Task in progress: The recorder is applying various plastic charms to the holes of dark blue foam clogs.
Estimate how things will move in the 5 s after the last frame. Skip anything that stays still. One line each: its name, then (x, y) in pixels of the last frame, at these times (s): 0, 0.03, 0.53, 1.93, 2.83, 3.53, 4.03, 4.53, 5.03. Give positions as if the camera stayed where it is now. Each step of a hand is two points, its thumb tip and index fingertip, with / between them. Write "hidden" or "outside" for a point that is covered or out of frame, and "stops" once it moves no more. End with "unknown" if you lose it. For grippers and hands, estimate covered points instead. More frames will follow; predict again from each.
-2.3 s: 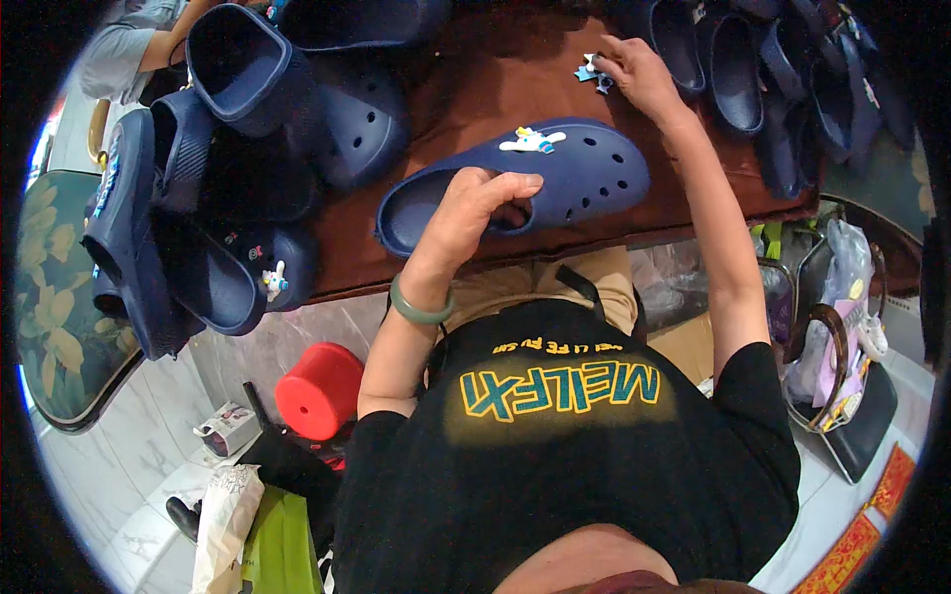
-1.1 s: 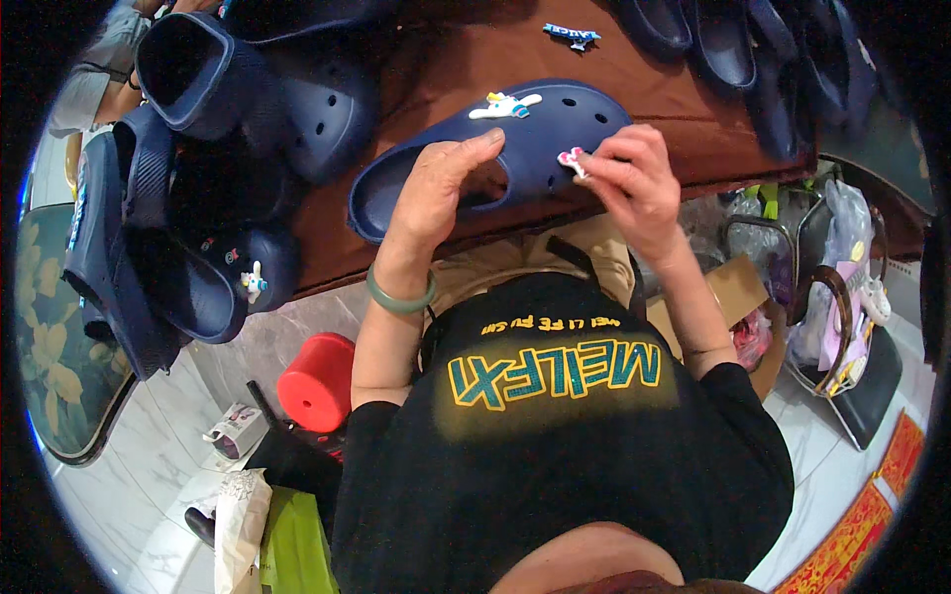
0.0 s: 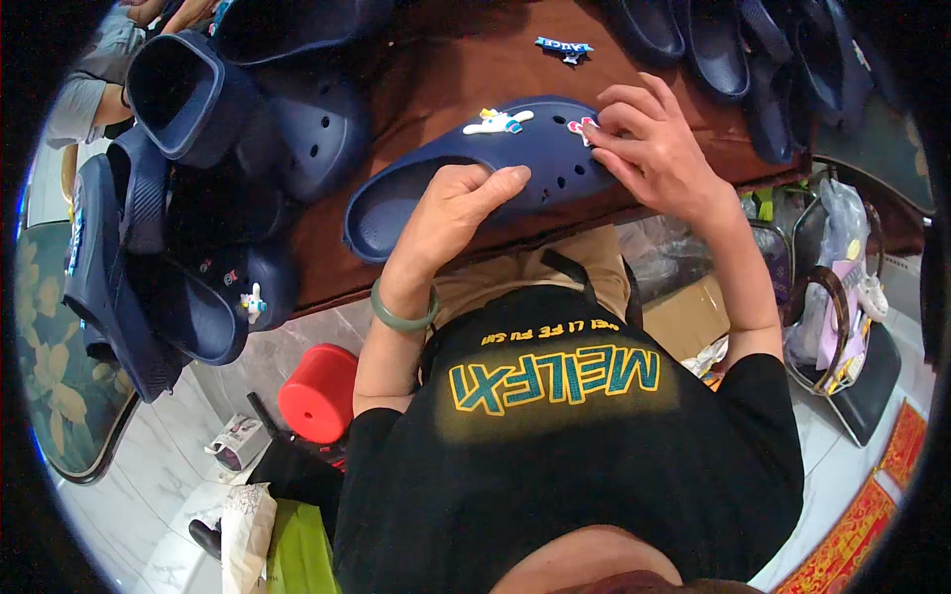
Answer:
blue Alice banner charm: (563, 46) (563, 46) (563, 46) (566, 169) (548, 171) (559, 182) stops
left hand: (520, 171)/(490, 217) (521, 170)/(490, 218) (521, 174)/(509, 211) (548, 182)/(535, 165) (539, 180)/(523, 165) (550, 194)/(528, 183) (554, 191)/(520, 194) (539, 212)/(521, 185) (543, 207)/(528, 187)
right hand: (604, 153)/(591, 129) (604, 152)/(589, 130) (577, 52)/(577, 38) (590, 209)/(571, 175) (572, 215)/(564, 176) (582, 236)/(565, 180) (597, 186)/(591, 163) (590, 183)/(579, 169) (591, 219)/(571, 185)

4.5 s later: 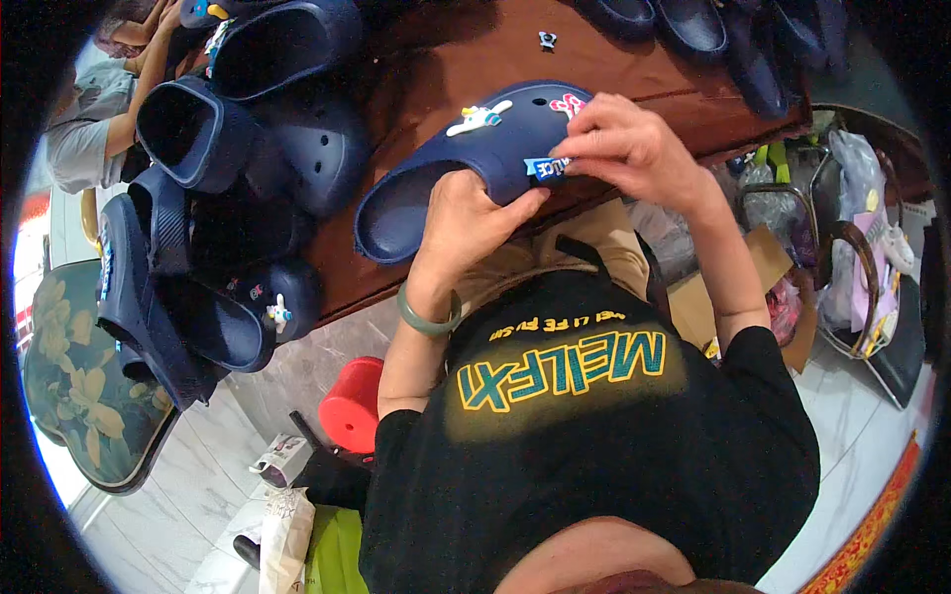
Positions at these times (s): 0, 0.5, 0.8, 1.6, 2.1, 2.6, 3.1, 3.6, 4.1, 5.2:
dark blue foam clog: (481, 160) (485, 158) (481, 158) (488, 159) (484, 158) (485, 165) (477, 159) (474, 164) (483, 121) hidden
small blue and white charm: (547, 40) (547, 40) (547, 40) (606, 116) (582, 130) (582, 138) (583, 129) (586, 139) (586, 139) hidden
left hand: (536, 195)/(516, 172) (538, 189)/(523, 174) (539, 191)/(525, 169) (534, 196)/(518, 175) (540, 191)/(501, 197) (543, 196)/(502, 206) (537, 191)/(522, 164) (543, 194)/(508, 197) (551, 146)/(535, 131) (514, 172)/(512, 170)
right hand: (579, 159)/(564, 146) (587, 194)/(561, 164) (580, 74)/(571, 63) (615, 125)/(617, 109) (604, 144)/(599, 130) (607, 152)/(596, 138) (612, 159)/(590, 137) (614, 159)/(607, 133) (580, 206)/(607, 128) (641, 27)/outside

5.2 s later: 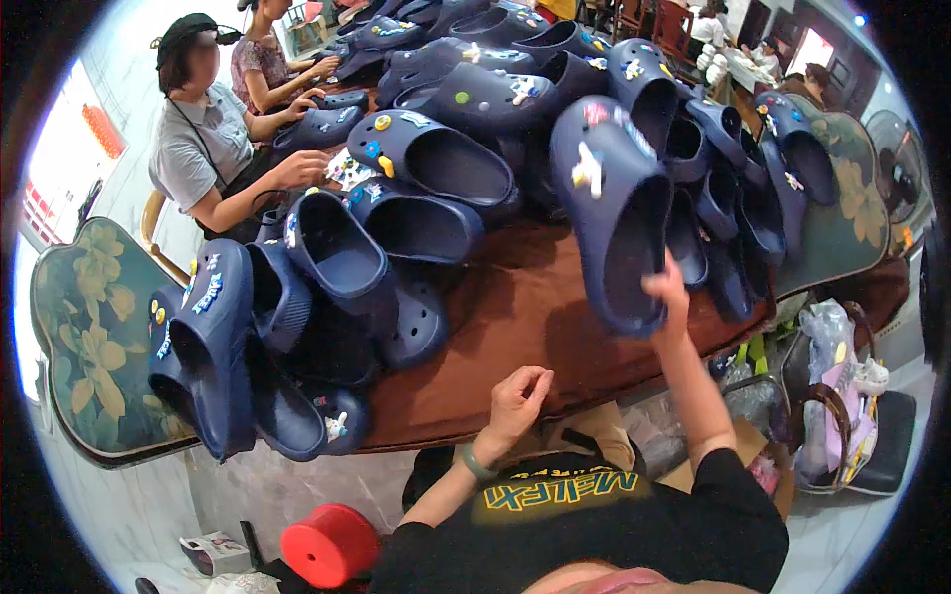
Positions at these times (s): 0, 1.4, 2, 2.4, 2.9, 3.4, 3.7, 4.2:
dark blue foam clog: (612, 208) (736, 100) (723, 97) (723, 97) (723, 97) (723, 97) (723, 97) hidden
dark blue foam clog: (643, 82) (643, 82) (643, 82) (643, 82) (650, 141) (583, 340) (556, 353) (551, 336)
left hand: (548, 375)/(545, 374) (548, 381)/(544, 381) (549, 381)/(546, 381) (547, 381)/(544, 380) (551, 379)/(549, 379) (559, 384)/(537, 322) (510, 383)/(524, 328) (505, 331)/(504, 327)
right hand: (650, 283)/(635, 232) (712, 105)/(710, 113) (713, 146)/(723, 138) (672, 98)/(683, 92) (687, 118)/(681, 98) (608, 310)/(607, 293) (581, 334)/(584, 323) (611, 290)/(609, 273)

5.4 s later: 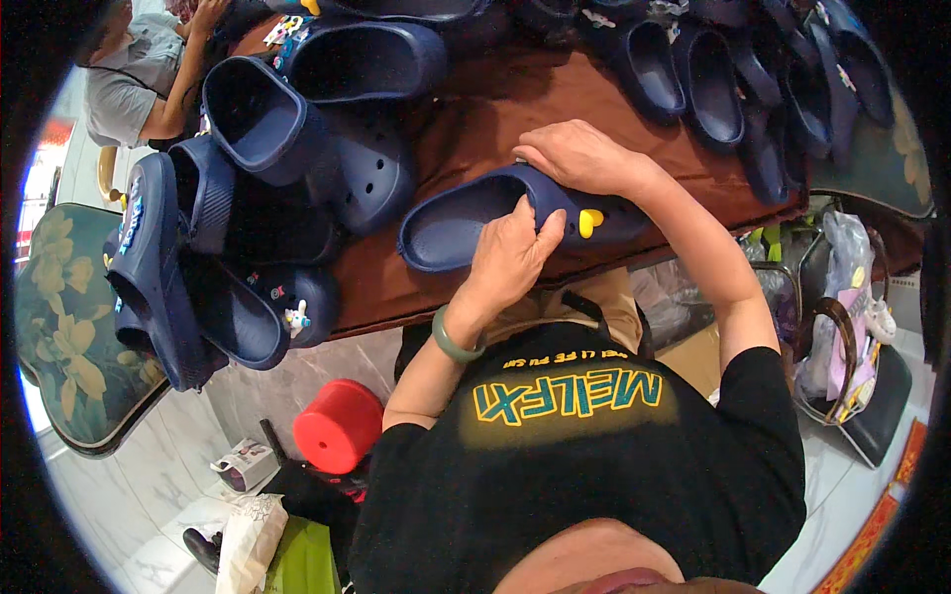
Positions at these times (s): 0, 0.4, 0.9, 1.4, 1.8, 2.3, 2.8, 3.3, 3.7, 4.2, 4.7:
white rabbit charm: (522, 157) (531, 149) (557, 116) (557, 116) (557, 116) (557, 116) (557, 116) (557, 116) (557, 116) (568, 110) (554, 163)
yellow heart charm: (590, 221) (590, 221) (590, 221) (590, 221) (590, 221) (590, 221) (589, 215) (621, 110) (618, 117) (613, 127) (613, 127)
left hand: (562, 214)/(545, 206) (563, 222)/(554, 205) (560, 209)/(559, 193) (561, 212)/(555, 197) (561, 211)/(556, 195) (561, 216)/(564, 197) (561, 213)/(563, 193) (564, 222)/(560, 206) (573, 259)/(548, 245) (574, 250)/(551, 235) (568, 222)/(558, 205)
right hand: (519, 154)/(530, 153) (517, 141)/(522, 143) (611, 152)/(593, 121) (613, 173)/(603, 155) (611, 130)/(608, 127) (578, 251)/(578, 182) (571, 222)/(577, 181) (599, 111)/(601, 104) (575, 118)/(581, 93) (576, 121)/(567, 107) (565, 170)/(552, 152)

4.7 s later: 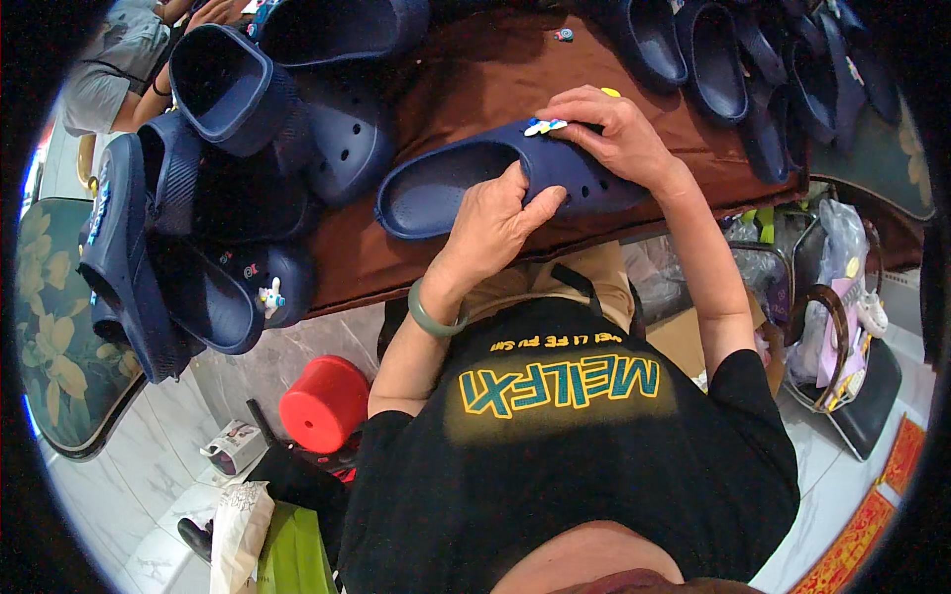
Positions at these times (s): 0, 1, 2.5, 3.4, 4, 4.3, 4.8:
yellow heart charm: (611, 92) hidden (611, 95) (617, 151) (610, 155) (606, 148) (619, 151)
left hand: (560, 190)/(548, 171) (561, 191)/(549, 174) (554, 191)/(549, 173) (555, 191)/(546, 177) (558, 194)/(552, 176) (558, 190)/(550, 172) (559, 191)/(542, 198)
right hand: (556, 134)/(542, 115) (550, 142)/(531, 124) (608, 102)/(605, 85) (627, 168)/(624, 145) (621, 186)/(620, 160) (613, 159)/(622, 147) (570, 48)/(567, 38)

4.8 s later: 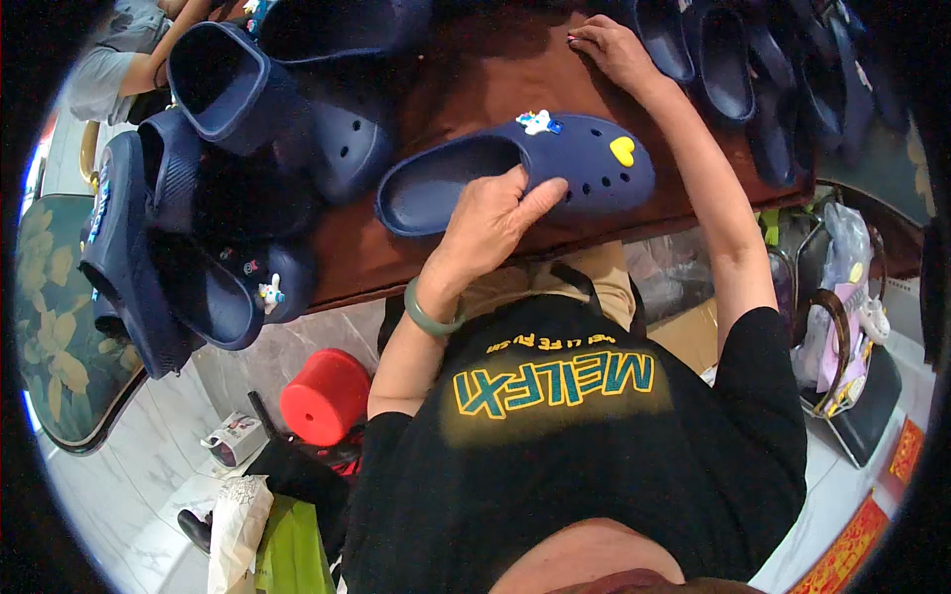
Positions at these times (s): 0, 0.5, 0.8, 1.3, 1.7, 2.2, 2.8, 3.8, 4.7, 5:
dark blue foam clog: (516, 169) (515, 159) (511, 165) (508, 162) (512, 162) (512, 162) (547, 136) (558, 146) outside hidden
small round pink-blue charm: (571, 36) (583, 176) (579, 196) (585, 189) (584, 186) (586, 187) (594, 86) (594, 86) hidden hidden
left hand: (561, 186)/(544, 193) (543, 179)/(535, 183) (561, 183)/(536, 206) (586, 196)/(533, 205) (580, 194)/(536, 202) (575, 195)/(541, 191) (618, 166)/(609, 127) (531, 182)/(508, 160) (516, 178)/(511, 157) (517, 180)/(509, 159)
right hand: (574, 41)/(571, 31) (587, 184)/(592, 172) (590, 213)/(588, 190) (597, 219)/(587, 187) (597, 217)/(588, 184) (591, 219)/(587, 186) (605, 197)/(619, 155) (581, 244)/(586, 189) outside unknown

